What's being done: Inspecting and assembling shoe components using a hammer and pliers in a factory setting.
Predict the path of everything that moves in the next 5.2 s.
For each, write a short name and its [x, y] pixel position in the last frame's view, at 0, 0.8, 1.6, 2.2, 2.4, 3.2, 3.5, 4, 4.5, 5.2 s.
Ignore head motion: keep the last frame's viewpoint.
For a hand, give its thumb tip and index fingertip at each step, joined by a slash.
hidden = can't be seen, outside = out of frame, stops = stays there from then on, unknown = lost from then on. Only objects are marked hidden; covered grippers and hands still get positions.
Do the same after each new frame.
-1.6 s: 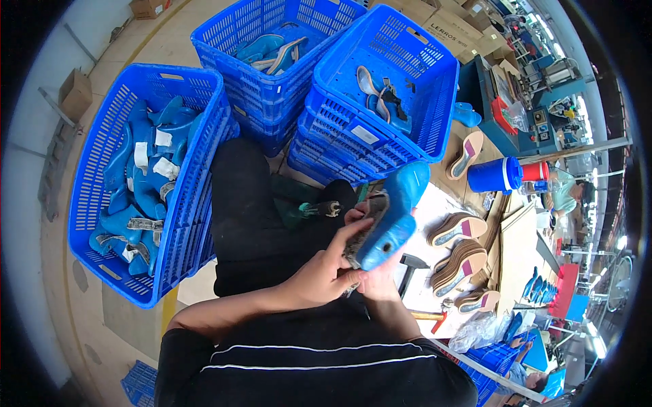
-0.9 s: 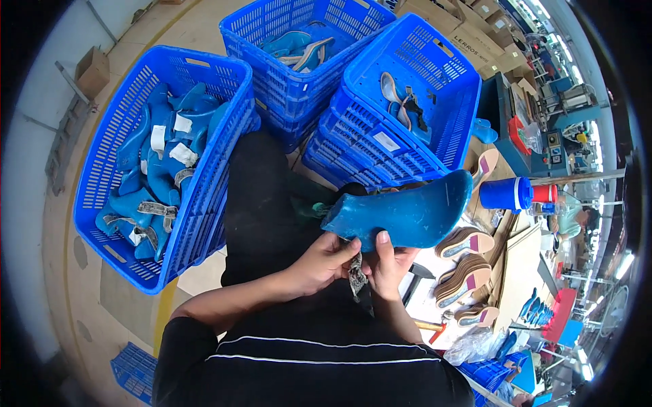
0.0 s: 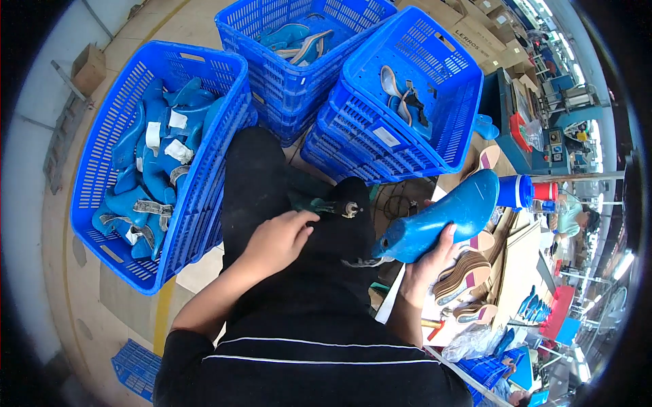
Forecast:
blue shoe last with metal strap: [443, 219] [417, 220] [472, 231] [415, 200] [392, 178] [311, 192] [323, 204] [320, 206] [326, 206] [330, 192]
tan-edged gray insole: [466, 284] [466, 284] [466, 284] [466, 284] [466, 284] [466, 284] [466, 284] [467, 279] [481, 284] [319, 202]
left hand: [313, 232]/[316, 219] [372, 267]/[363, 246] [303, 206]/[300, 196] [310, 213]/[307, 200] [311, 214]/[306, 199] [250, 176]/[272, 152] [284, 169]/[285, 144] [281, 168]/[282, 151] [279, 169]/[291, 155] [289, 193]/[291, 173]
right hand: [454, 226]/[455, 208] [443, 218]/[422, 204] [484, 237]/[492, 231] [401, 206]/[452, 189] [371, 203]/[414, 172] [325, 222]/[313, 187] [419, 216]/[429, 206] [460, 282]/[472, 285] [477, 288]/[484, 285] [358, 217]/[355, 189]

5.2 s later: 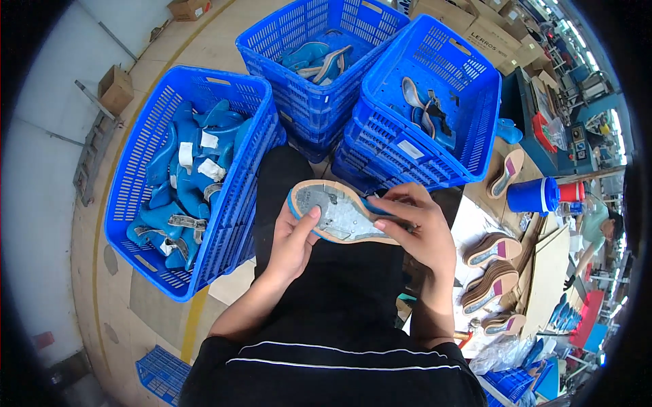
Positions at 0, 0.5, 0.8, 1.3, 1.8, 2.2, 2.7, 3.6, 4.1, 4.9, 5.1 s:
tan-edged gray insole: [341, 215] [345, 218] [348, 216] [356, 224] [348, 225] [350, 226] [349, 227] [349, 225] [351, 229] stops
left hand: [313, 208]/[315, 189] [308, 210]/[310, 191] [322, 220]/[309, 170] [319, 244]/[353, 221] [315, 247]/[344, 223] [317, 248]/[346, 226] [315, 245]/[346, 225] [307, 245]/[341, 228] [315, 248]/[346, 230] [322, 245]/[339, 229] [324, 241]/[350, 231]
right hand: [378, 228]/[375, 201] [393, 249]/[402, 212] [392, 247]/[402, 211] [406, 242]/[400, 212] [406, 225]/[391, 211] [406, 225]/[391, 211] [405, 225]/[391, 210] [405, 228]/[398, 200] [393, 251]/[394, 211] [388, 249]/[391, 212] [396, 245]/[393, 210]

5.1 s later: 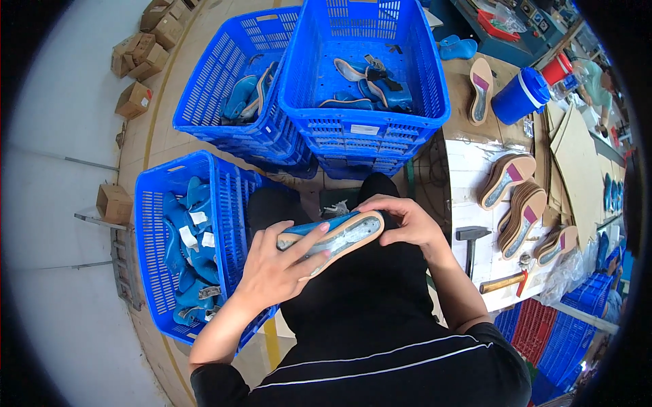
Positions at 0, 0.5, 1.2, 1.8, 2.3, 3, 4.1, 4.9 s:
blue shoe last with metal strap: [326, 225] [325, 228] [329, 235] [328, 234] [332, 232] [332, 233] [312, 234] [314, 237]
tan-edged gray insole: [331, 243] [330, 243] [342, 247] [338, 247] [340, 245] [339, 244] [312, 255] [250, 201]
black-handled hammer: [471, 247] [471, 247] [472, 247] [408, 234] [526, 272] [555, 291] [472, 249] [468, 246]
left hand: [310, 266]/[323, 250] [315, 267]/[336, 251] [324, 281]/[342, 256] [325, 275]/[342, 253] [328, 274]/[344, 255] [327, 274]/[340, 252] [284, 265]/[278, 243] [243, 248]/[250, 197]
right hand: [378, 241]/[361, 207] [419, 197]/[407, 194] [467, 259]/[467, 261] [410, 258]/[416, 250] [510, 300]/[500, 266] [533, 315]/[509, 285] [473, 245]/[480, 238] [380, 226]/[358, 257]

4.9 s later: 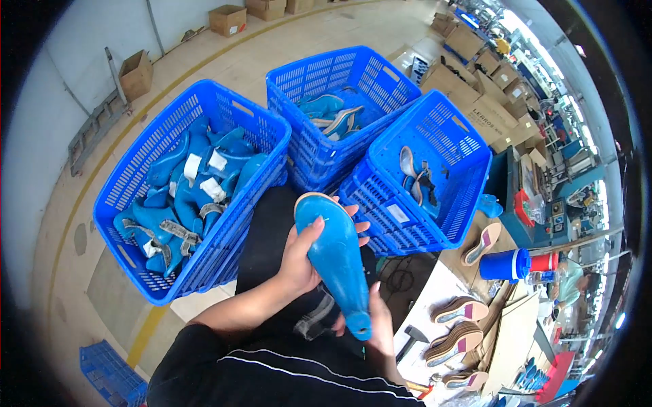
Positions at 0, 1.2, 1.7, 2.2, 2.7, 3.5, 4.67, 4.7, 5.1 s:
blue shoe last with metal strap: [334, 259] [423, 187] stops
tan-edged gray insole: [315, 195] hidden hidden hidden hidden [407, 186] stops
blue shoe last with metal strap: [186, 209] [186, 209] [186, 209] [191, 215] [180, 163] [376, 241] [371, 248] [374, 247] [400, 258]
left hand: [322, 230]/[336, 196] [213, 205]/[196, 178] [208, 182]/[191, 166] [194, 189]/[179, 185] [165, 140]/[161, 141] [325, 185]/[334, 191] [311, 223]/[343, 203] [311, 224]/[344, 204] [315, 236]/[330, 212]
right hand: [385, 285]/[345, 297] [419, 171]/[424, 171] [402, 174]/[402, 179] [403, 174]/[404, 180] [394, 190]/[399, 181] [387, 261]/[383, 247] [371, 289]/[375, 276] [372, 288]/[376, 275] [375, 294]/[385, 268]

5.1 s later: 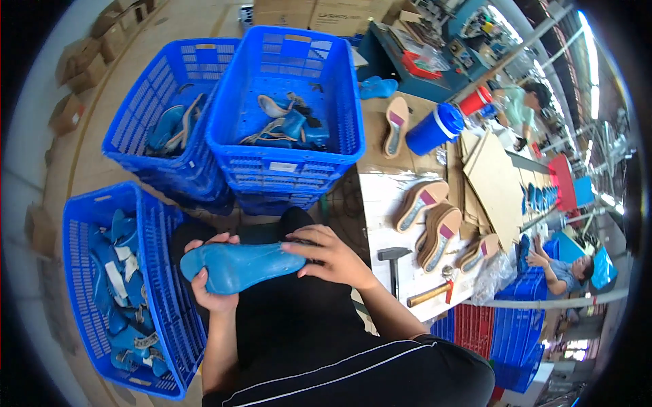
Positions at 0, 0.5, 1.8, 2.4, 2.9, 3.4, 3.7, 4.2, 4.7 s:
blue shoe last with metal strap: [242, 265] [243, 266] [219, 249] [249, 247] [245, 250] [250, 251] stops
tan-edged gray insole: [442, 238] [443, 237] [217, 287] [235, 273] [246, 274] [251, 272] stops
left hand: [200, 273]/[199, 239] [199, 269]/[200, 238] [193, 273]/[199, 249] [201, 264]/[199, 249] [239, 305]/[231, 264] [232, 304]/[235, 267] [230, 303]/[233, 273] [231, 303]/[232, 278] [226, 303]/[230, 281]
right hand: [301, 269]/[288, 242] [415, 214]/[441, 207] [258, 277]/[245, 259] [294, 276]/[286, 240] [290, 277]/[282, 243] [308, 247]/[289, 235] [304, 251]/[288, 233] [307, 250]/[288, 231] [305, 253]/[293, 237]

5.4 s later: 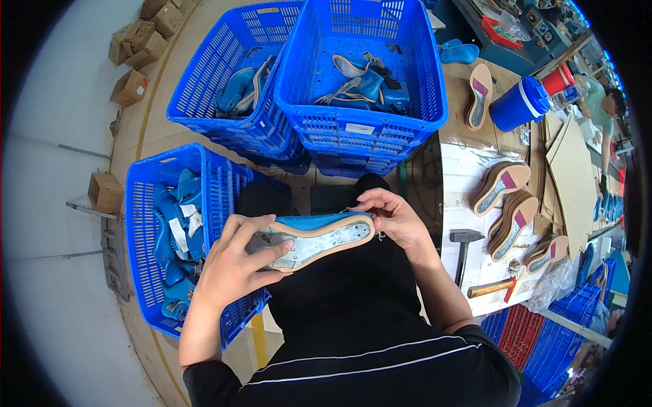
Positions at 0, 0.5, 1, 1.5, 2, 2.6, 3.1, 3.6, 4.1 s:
black-handled hammer: [464, 249] [464, 249] [464, 249] [464, 249] [464, 248] [457, 246] [400, 203] [446, 234] [413, 242]
blue shoe last with metal strap: [311, 221] [309, 222] [314, 221] [317, 225] [321, 236] stops
tan-edged gray insole: [311, 242] [310, 244] [315, 241] [320, 245] [335, 249] [331, 247] stops
left hand: [284, 273]/[290, 250] [282, 274]/[289, 252] [305, 266]/[286, 252] [310, 270]/[288, 257] [332, 286]/[310, 269] [329, 281]/[331, 259] [325, 276]/[328, 256] [316, 272]/[329, 256] [315, 270]/[332, 256]
right hand: [375, 223]/[360, 198] [374, 223]/[359, 198] [378, 219]/[359, 196] [376, 217]/[366, 198] [464, 251]/[477, 248] [453, 246]/[453, 254] [392, 219]/[390, 214] [428, 245]/[427, 241] [425, 256]/[428, 246]

